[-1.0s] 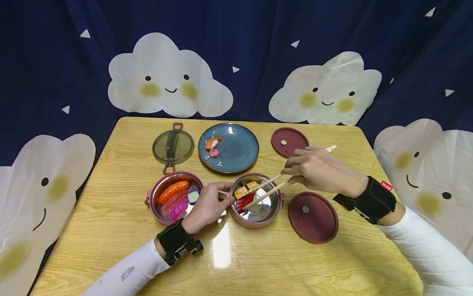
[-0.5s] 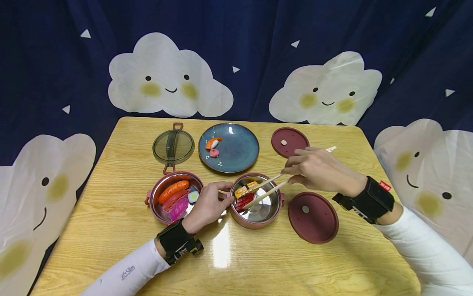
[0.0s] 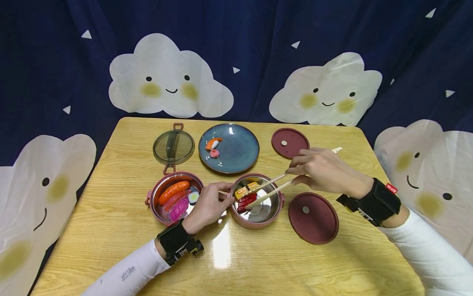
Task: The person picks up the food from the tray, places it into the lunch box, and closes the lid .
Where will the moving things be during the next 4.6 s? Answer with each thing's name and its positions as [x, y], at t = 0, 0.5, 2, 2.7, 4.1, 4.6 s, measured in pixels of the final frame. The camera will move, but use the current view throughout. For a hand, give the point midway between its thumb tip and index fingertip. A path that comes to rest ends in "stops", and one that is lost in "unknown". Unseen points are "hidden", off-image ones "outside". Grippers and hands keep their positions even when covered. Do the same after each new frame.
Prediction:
cream food tongs: [290, 177] [288, 179] [290, 177] [291, 178] [293, 147] [281, 132]
right hand: [292, 179] [290, 181] [292, 180] [292, 182] [296, 147] [282, 135]

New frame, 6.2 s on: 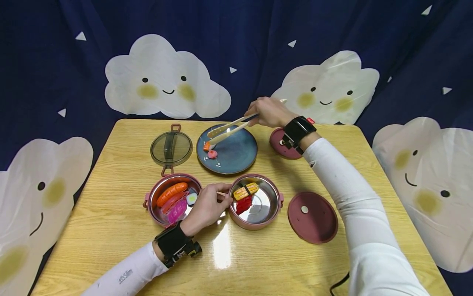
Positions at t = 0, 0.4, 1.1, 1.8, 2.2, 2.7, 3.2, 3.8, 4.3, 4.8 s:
cream food tongs: [248, 121] [245, 119] [245, 119] [245, 120] [249, 121] [258, 119] [270, 120] [284, 122] [300, 130] [307, 147]
orange salmon sushi: [208, 146] [208, 146] [208, 146] [211, 144] [215, 144] [222, 142] [232, 141] [241, 142] [250, 152] [253, 171]
right hand: [248, 122] [247, 120] [246, 120] [247, 123] [251, 123] [261, 122] [272, 122] [286, 124] [304, 129] [308, 148]

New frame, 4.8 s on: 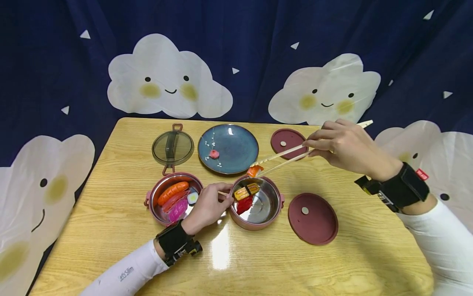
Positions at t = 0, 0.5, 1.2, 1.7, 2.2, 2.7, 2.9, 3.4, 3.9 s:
cream food tongs: [309, 148] [311, 163] [307, 173] [306, 174] [302, 177] stops
orange salmon sushi: [255, 171] [257, 188] [259, 198] [260, 200] [257, 201] [258, 202] stops
right hand: [310, 149] [307, 164] [306, 174] [304, 176] [300, 177] [302, 181] [304, 181] [304, 181] [301, 176]

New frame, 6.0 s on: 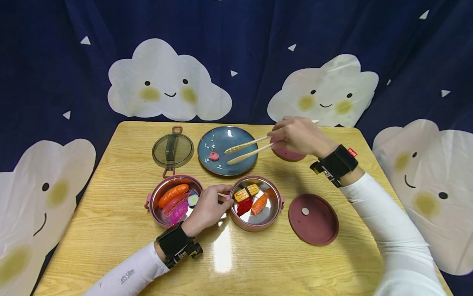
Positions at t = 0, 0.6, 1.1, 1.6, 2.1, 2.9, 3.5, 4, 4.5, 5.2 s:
cream food tongs: [272, 140] [261, 139] [254, 138] [252, 138] [254, 138] [275, 137] [297, 145] [307, 156] [309, 170] [304, 183]
small round pink sushi: [214, 156] [214, 156] [214, 156] [213, 155] [215, 154] [232, 153] [246, 161] [253, 174] [255, 190] [253, 208]
right hand: [273, 143] [260, 140] [253, 140] [252, 140] [255, 140] [277, 140] [301, 145] [307, 157] [305, 172] [306, 185]

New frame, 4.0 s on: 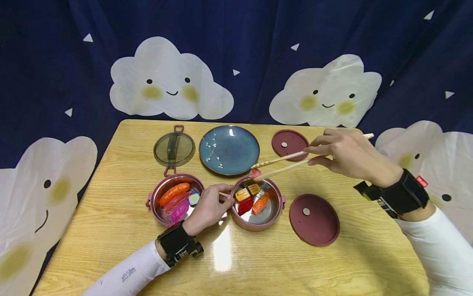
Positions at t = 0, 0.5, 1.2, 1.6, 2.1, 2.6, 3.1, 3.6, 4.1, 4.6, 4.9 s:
cream food tongs: [309, 156] [312, 170] [306, 184] [300, 189] [295, 189] [293, 190] [293, 190] [296, 188] [302, 179] [304, 165] [301, 158]
small round pink sushi: [255, 173] [257, 190] [255, 208] [253, 214] stops
right hand: [309, 157] [308, 172] [308, 186] [301, 192] [296, 191] [295, 190] [295, 191] [298, 189] [304, 181] [306, 167] [302, 161]

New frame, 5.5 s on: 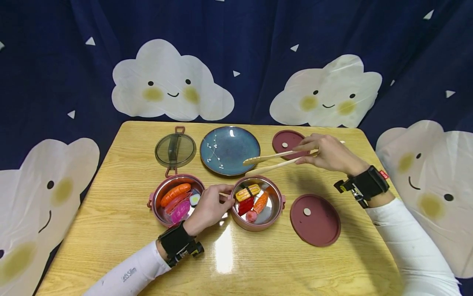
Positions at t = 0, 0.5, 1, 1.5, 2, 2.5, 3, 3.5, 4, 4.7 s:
cream food tongs: [295, 156] [294, 152] [287, 150] [277, 152] [269, 153] [263, 154] [259, 156] stops
right hand: [297, 157] [298, 153] [288, 151] [277, 153] [272, 154] [266, 155] [263, 158] [266, 155] [288, 147] [315, 173]

